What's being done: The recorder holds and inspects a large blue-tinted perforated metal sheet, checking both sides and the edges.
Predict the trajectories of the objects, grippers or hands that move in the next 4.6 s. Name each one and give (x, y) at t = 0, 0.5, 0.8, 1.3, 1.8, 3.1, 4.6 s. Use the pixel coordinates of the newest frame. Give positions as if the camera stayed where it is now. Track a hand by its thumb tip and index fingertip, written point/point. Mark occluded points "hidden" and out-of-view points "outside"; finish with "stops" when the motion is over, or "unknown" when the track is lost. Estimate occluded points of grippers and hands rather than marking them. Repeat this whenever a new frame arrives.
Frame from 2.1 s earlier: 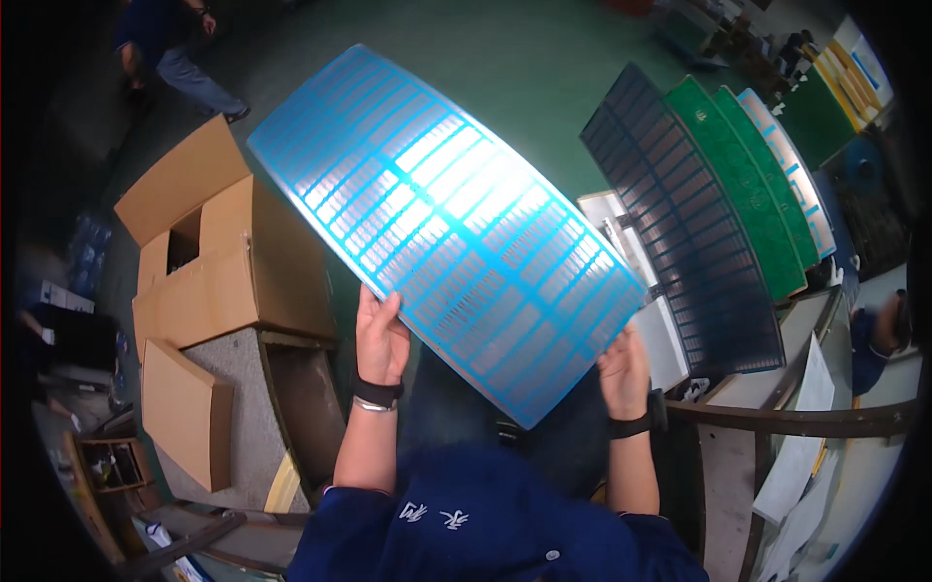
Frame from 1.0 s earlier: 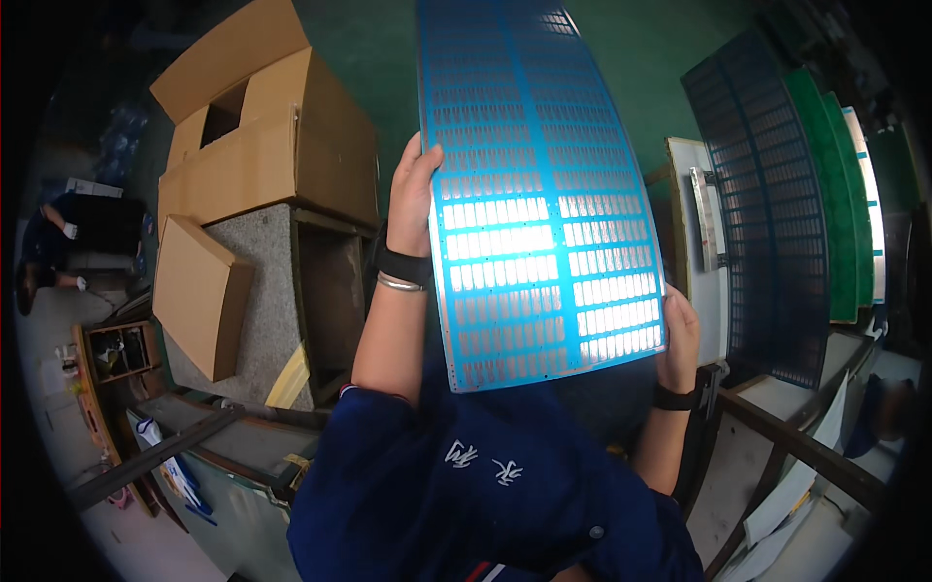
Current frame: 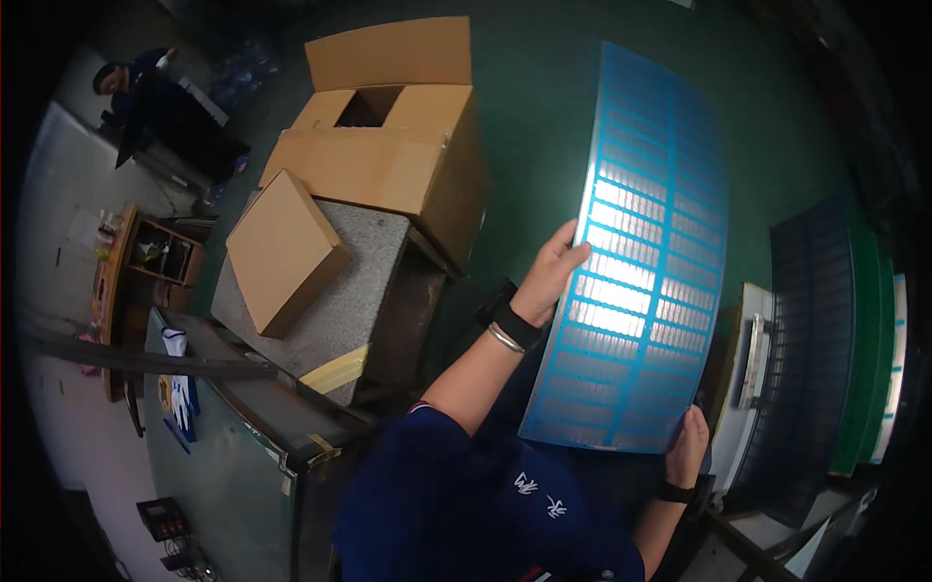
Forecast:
large blue patterned metal sheet: (655, 276) (698, 267) (722, 241) (738, 269) (789, 330) (778, 375) (717, 379)
left hand: (591, 246)/(600, 226) (593, 281)/(603, 240) (581, 301)/(599, 265) (599, 300)/(617, 275) (645, 330)/(666, 311) (645, 325)/(675, 307) (582, 316)/(597, 313)
right hand: (692, 411)/(682, 403) (735, 352)/(732, 335) (735, 365)/(734, 350) (740, 417)/(744, 400) (748, 469)/(749, 456) (804, 454)/(798, 435) (834, 510)/(851, 473)

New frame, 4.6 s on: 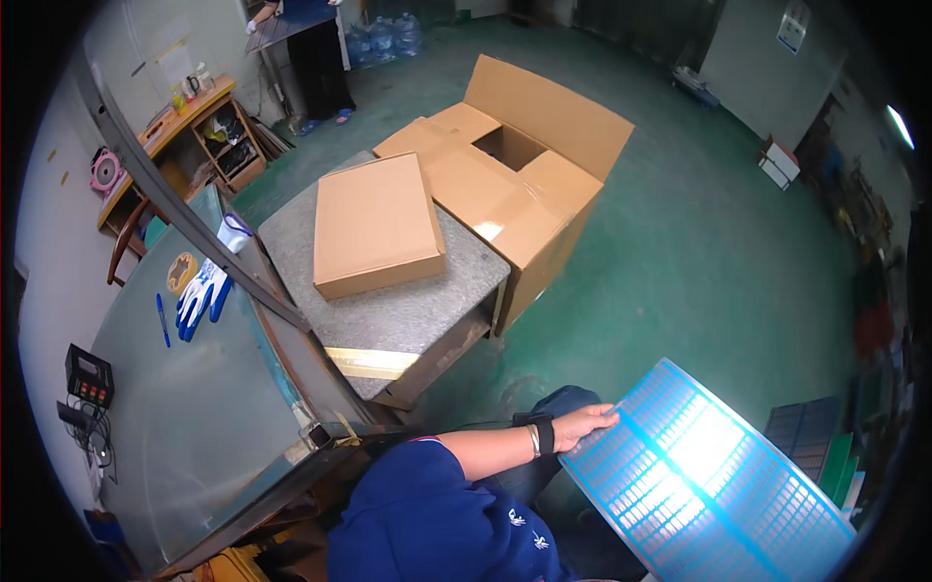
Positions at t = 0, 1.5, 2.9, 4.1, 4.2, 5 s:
large blue patterned metal sheet: (706, 498) (599, 530) (581, 516) (587, 498) (589, 492) (599, 473)
left hand: (619, 416)/(629, 418) (602, 485)/(632, 471) (544, 362)/(540, 356) (549, 346)/(543, 360) (552, 343)/(543, 358) (582, 352)/(568, 360)

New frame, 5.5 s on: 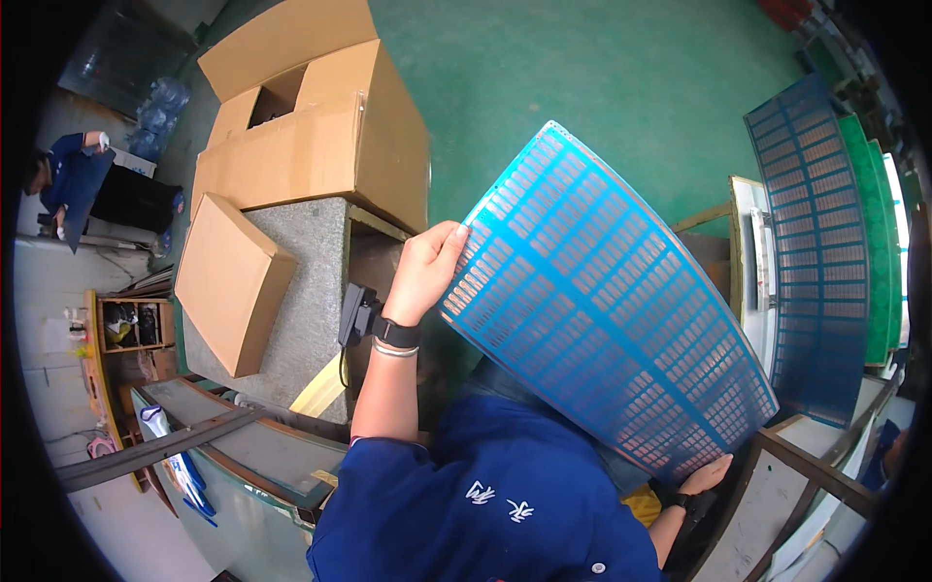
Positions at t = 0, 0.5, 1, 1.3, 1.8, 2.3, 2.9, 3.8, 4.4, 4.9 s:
large blue patterned metal sheet: (603, 314) (599, 316) (601, 322) (597, 323) (595, 317) (598, 314) (598, 317) (639, 354) (634, 335) (644, 340)
left hand: (464, 229)/(466, 243) (460, 228)/(460, 241) (455, 230)/(456, 243) (435, 219)/(460, 235) (404, 212)/(447, 209) (395, 209)/(438, 202) (403, 209)/(438, 201) (462, 238)/(474, 237) (536, 272)/(540, 242) (539, 266)/(544, 238)
right hand: (729, 455)/(729, 451) (726, 455)/(726, 451) (725, 456)/(724, 450) (726, 457)/(728, 452) (731, 455)/(731, 450) (732, 454)/(729, 448) (738, 457)/(728, 445) (762, 471)/(760, 452) (748, 420)/(740, 397) (746, 435)/(734, 398)

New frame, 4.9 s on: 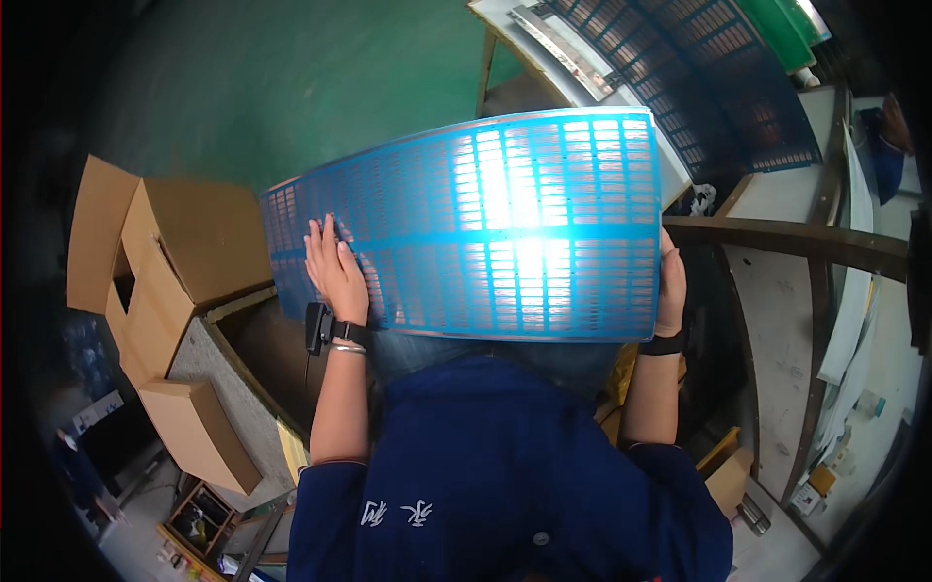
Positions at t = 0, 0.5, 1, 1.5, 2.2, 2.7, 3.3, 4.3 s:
large blue patterned metal sheet: (469, 236) (483, 242) (482, 241) (470, 249) (445, 253) (420, 306) (370, 286) (388, 187)
left hand: (343, 244)/(331, 218) (332, 252)/(322, 225) (326, 257)/(309, 231) (294, 270)/(275, 250) (232, 297)/(238, 291) (163, 312)/(167, 298) (184, 313)/(194, 269) (306, 279)/(298, 230)
right hand: (679, 253)/(640, 216) (635, 270)/(622, 223) (628, 273)/(614, 225) (628, 276)/(613, 228) (664, 250)/(647, 220) (758, 285)/(768, 257) (688, 256)/(665, 246) (624, 255)/(607, 261)

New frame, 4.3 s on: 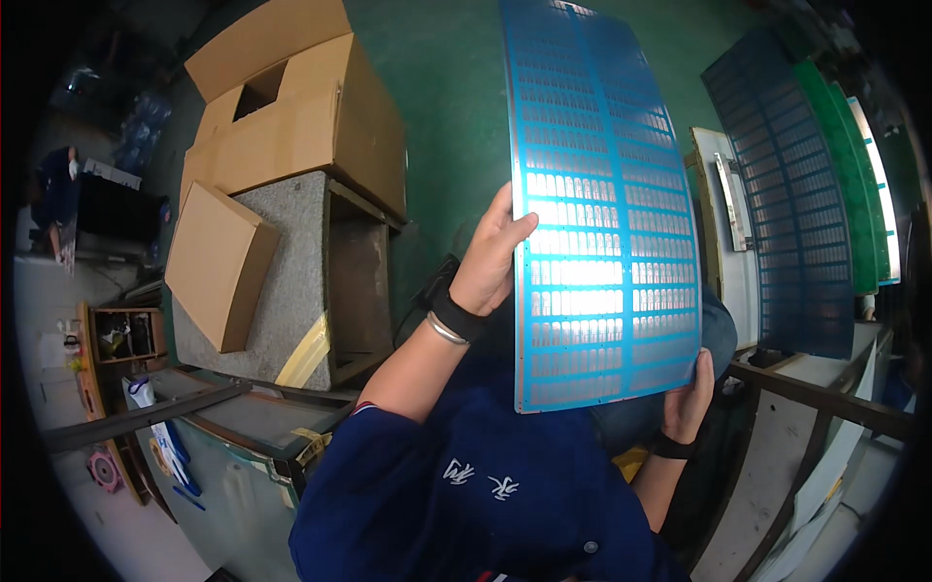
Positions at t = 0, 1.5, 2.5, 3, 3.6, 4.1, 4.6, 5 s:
large blue patterned metal sheet: (619, 204) (581, 187) (581, 177) (579, 194) (584, 184) (682, 174) (688, 170) (660, 225)
left hand: (538, 214)/(542, 179) (470, 193)/(485, 166) (470, 184)/(481, 153) (468, 185)/(488, 163) (475, 192)/(488, 161) (483, 205)/(519, 165) (488, 245)/(501, 207) (457, 222)/(473, 200)
right hand: (710, 352)/(697, 349) (683, 362)/(671, 359) (659, 341)/(676, 306) (686, 333)/(672, 307) (701, 317)/(678, 297) (744, 276)/(736, 240) (749, 280)/(759, 245) (803, 328)/(804, 300)

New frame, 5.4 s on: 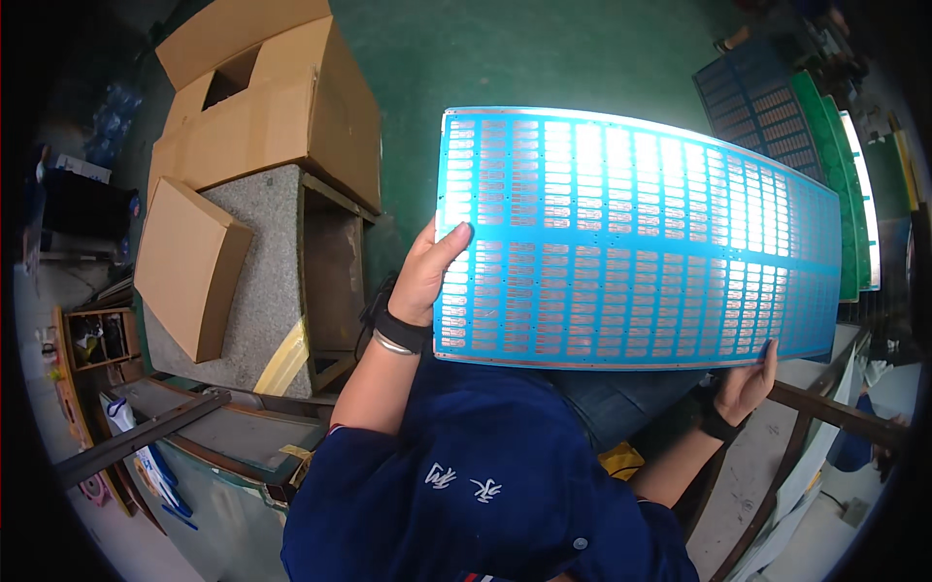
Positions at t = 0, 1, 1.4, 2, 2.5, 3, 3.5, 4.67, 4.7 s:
large blue patterned metal sheet: (648, 242) (654, 251) (653, 262) (657, 264) (619, 283) (600, 319) (606, 316) stops
left hand: (464, 226)/(482, 201) (450, 223)/(465, 210) (437, 224)/(447, 214) (444, 213)/(453, 215) (398, 222)/(413, 226) (414, 211)/(410, 198) (507, 225)/(509, 198) stops
right hand: (774, 343)/(774, 318) (773, 363)/(775, 334) (764, 377)/(772, 348) (737, 373)/(749, 345) (760, 401)/(760, 375) (722, 402)/(711, 386) (701, 394)/(688, 383) (712, 379)/(724, 362) (712, 378)/(724, 362)

